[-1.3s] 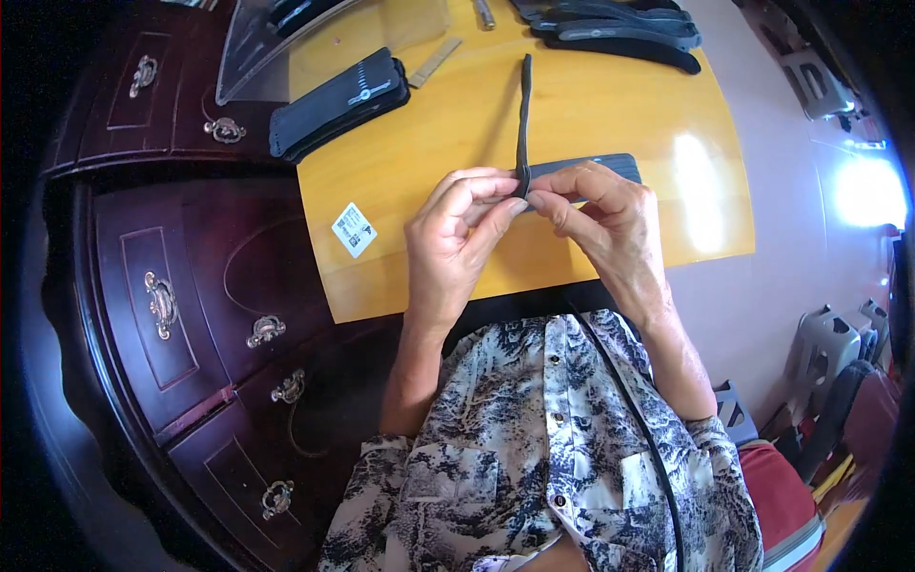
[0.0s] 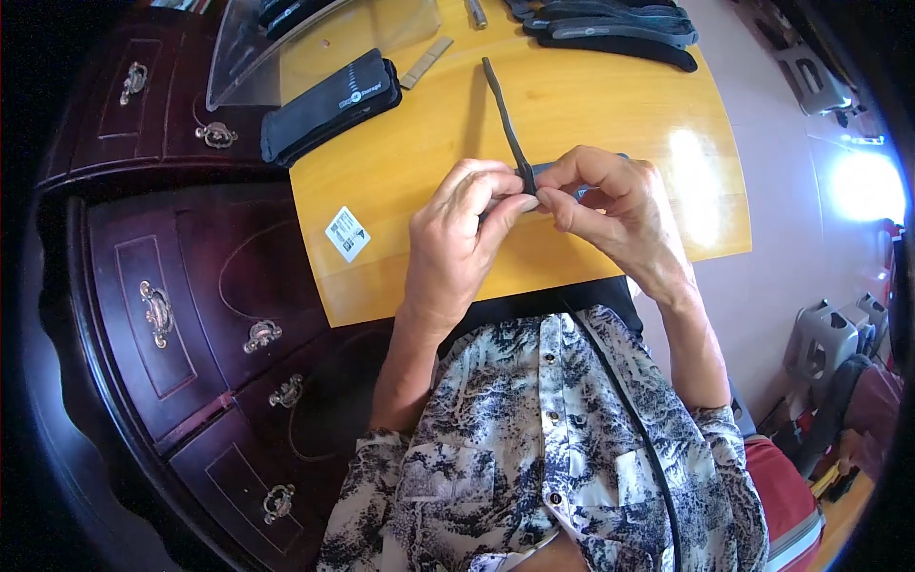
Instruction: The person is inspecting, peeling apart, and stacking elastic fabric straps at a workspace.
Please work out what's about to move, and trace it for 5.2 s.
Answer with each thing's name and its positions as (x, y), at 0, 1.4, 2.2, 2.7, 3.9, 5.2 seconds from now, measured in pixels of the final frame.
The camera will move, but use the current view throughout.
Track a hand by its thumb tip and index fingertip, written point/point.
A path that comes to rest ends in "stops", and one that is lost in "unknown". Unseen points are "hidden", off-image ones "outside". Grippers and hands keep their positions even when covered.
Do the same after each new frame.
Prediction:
dark gray fabric strap: (508, 126) (498, 110) (527, 129) (443, 116) (402, 140) (402, 140)
dark gray fabric strap: hidden hidden (683, 15) (729, 228) (541, 254) (539, 225)
left hand: (522, 201)/(512, 187) (460, 179)/(472, 176) (437, 215)/(449, 212) (393, 177)/(393, 175) (452, 267)/(450, 252) (446, 245)/(441, 241)
right hand: (547, 195)/(551, 191) (480, 203)/(491, 153) outside (806, 163)/(785, 138) (587, 265)/(603, 253) (663, 211)/(672, 220)

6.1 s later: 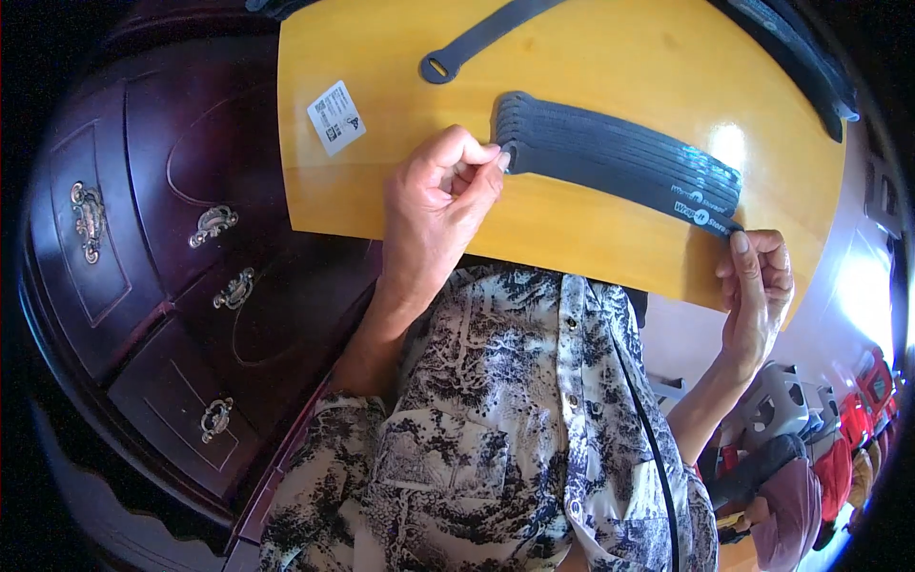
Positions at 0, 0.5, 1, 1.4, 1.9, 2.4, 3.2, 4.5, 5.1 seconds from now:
dark gray fabric strap: (626, 182) (622, 182) (618, 187) (625, 191) (641, 202) (640, 200) (632, 194) (630, 181) (646, 181)
left hand: (502, 162)/(486, 172) (502, 159)/(486, 171) (500, 160)/(479, 175) (507, 160)/(488, 173) (500, 163)/(483, 178) (499, 162)/(482, 179) (502, 157)/(485, 160) (547, 140)/(552, 138) (501, 118)/(520, 102)
right hand: (742, 234)/(739, 242) (741, 229)/(738, 237) (737, 226)/(734, 233) (737, 225)/(733, 234) (726, 224)/(723, 232) (721, 224)/(719, 229) (713, 206)/(727, 224) (714, 151)/(700, 189) (708, 225)/(695, 238)

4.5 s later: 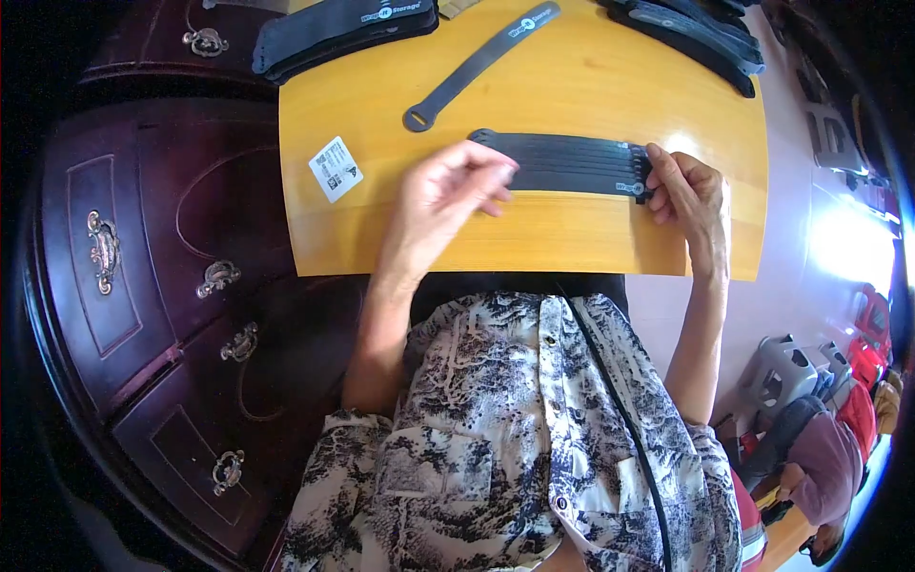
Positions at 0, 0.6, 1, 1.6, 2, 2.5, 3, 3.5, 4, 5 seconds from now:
dark gray fabric strap: (479, 61) (479, 61) (479, 61) (479, 61) (479, 61) (479, 61) (479, 61) (496, 66) (509, 58) (552, 71)
left hand: (499, 168)/(505, 166) (461, 157)/(473, 139) (460, 168)/(482, 139) (473, 172)/(497, 147) (488, 172)/(507, 149) (481, 183)/(505, 160) (474, 172)/(484, 146) (443, 129)/(426, 113) (451, 134)/(436, 109) (511, 163)/(511, 142)
right hand: (657, 145)/(655, 187) (671, 219)/(663, 236) (672, 225)/(669, 237) (678, 223)/(674, 235) (685, 221)/(681, 235) (682, 217)/(679, 232) (675, 217)/(674, 232) (647, 208)/(648, 229) (483, 132)/(483, 121) (539, 164)/(540, 151)

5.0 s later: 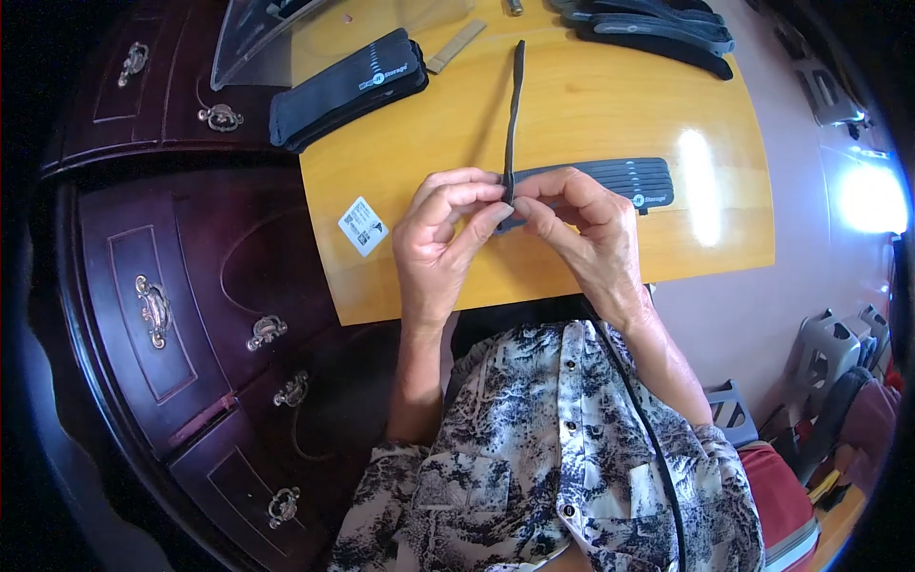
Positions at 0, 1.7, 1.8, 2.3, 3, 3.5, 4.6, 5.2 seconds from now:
dark gray fabric strap: (513, 122) (523, 106) (509, 99) (498, 106) (496, 86) (585, 54) (441, 147) (422, 142)
dark gray fabric strap: hidden hidden hidden hidden hidden (639, 11) (788, 90) (746, 95)
left hand: (503, 210)/(498, 191) (489, 180)/(483, 165) (486, 176)/(480, 162) (477, 171)/(470, 161) (497, 136)/(499, 129) (576, 125)/(576, 122) (377, 191)/(376, 189) (348, 197)/(347, 186)
right hand: (526, 207)/(527, 193) (509, 178)/(511, 169) (503, 173)/(513, 163) (504, 165)/(510, 165) (508, 155)/(522, 129) outside unknown

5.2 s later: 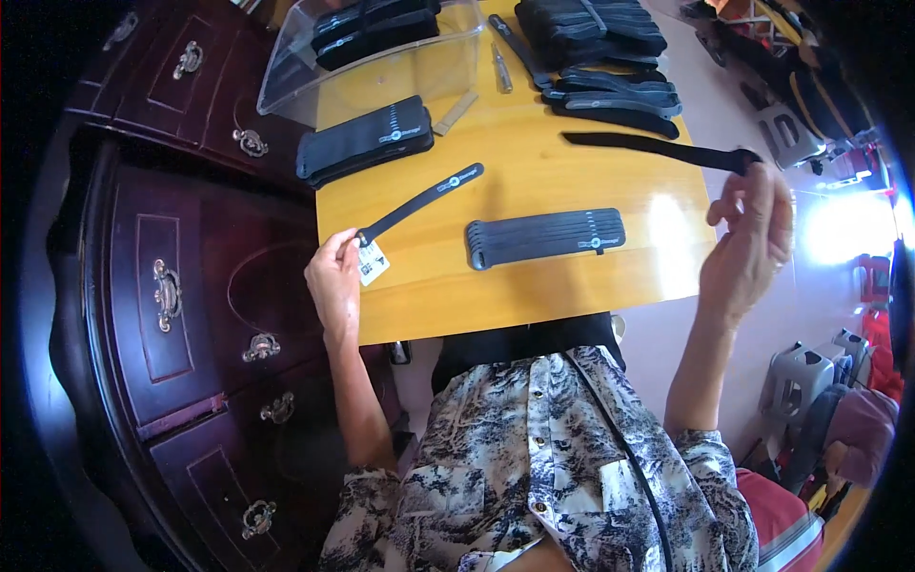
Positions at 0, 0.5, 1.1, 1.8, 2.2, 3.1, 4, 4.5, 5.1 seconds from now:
dark gray fabric strap: (665, 149) (566, 191) (682, 241) (673, 237) (677, 234) (675, 227) (649, 243) (668, 248) (666, 241)
left hand: (351, 242)/(351, 233) (588, 230)/(592, 215) (485, 272)/(489, 254) (446, 271)/(461, 244) (455, 272)/(471, 246) (462, 267)/(481, 243) (635, 314)/(649, 299) (650, 302)/(662, 288) (645, 292)/(655, 282)
right hand: (758, 178)/(749, 157) (619, 211)/(616, 205) (674, 302)/(681, 290) (652, 303)/(659, 289) (660, 302)/(664, 287) (661, 292)/(665, 279) (660, 305)/(667, 302) (667, 311)/(663, 298) (663, 298)/(658, 288)

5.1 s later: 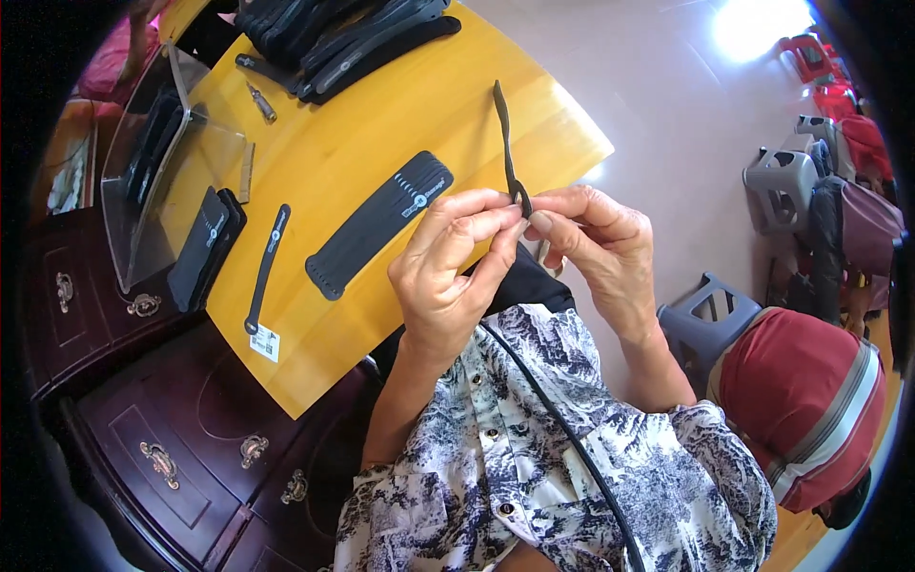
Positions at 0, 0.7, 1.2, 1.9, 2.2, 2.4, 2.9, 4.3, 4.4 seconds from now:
dark gray fabric strap: (506, 149) (487, 141) (482, 135) (476, 131) (485, 132) (477, 128) (476, 130) (527, 145) (528, 141)
left hand: (514, 224)/(513, 210) (486, 211)/(478, 202) (486, 203)/(480, 196) (478, 199)/(472, 192) (482, 202)/(473, 193) (471, 197)/(458, 187) (478, 201)/(464, 194) (494, 196)/(490, 213) (491, 196)/(489, 217)
right hand: (541, 217)/(532, 206) (507, 209)/(507, 196) (510, 198)/(509, 198) (494, 197)/(496, 187) (496, 189)/(504, 182) (490, 196)/(495, 188) (490, 189)/(503, 187) (503, 210)/(523, 204) (499, 211)/(518, 201)

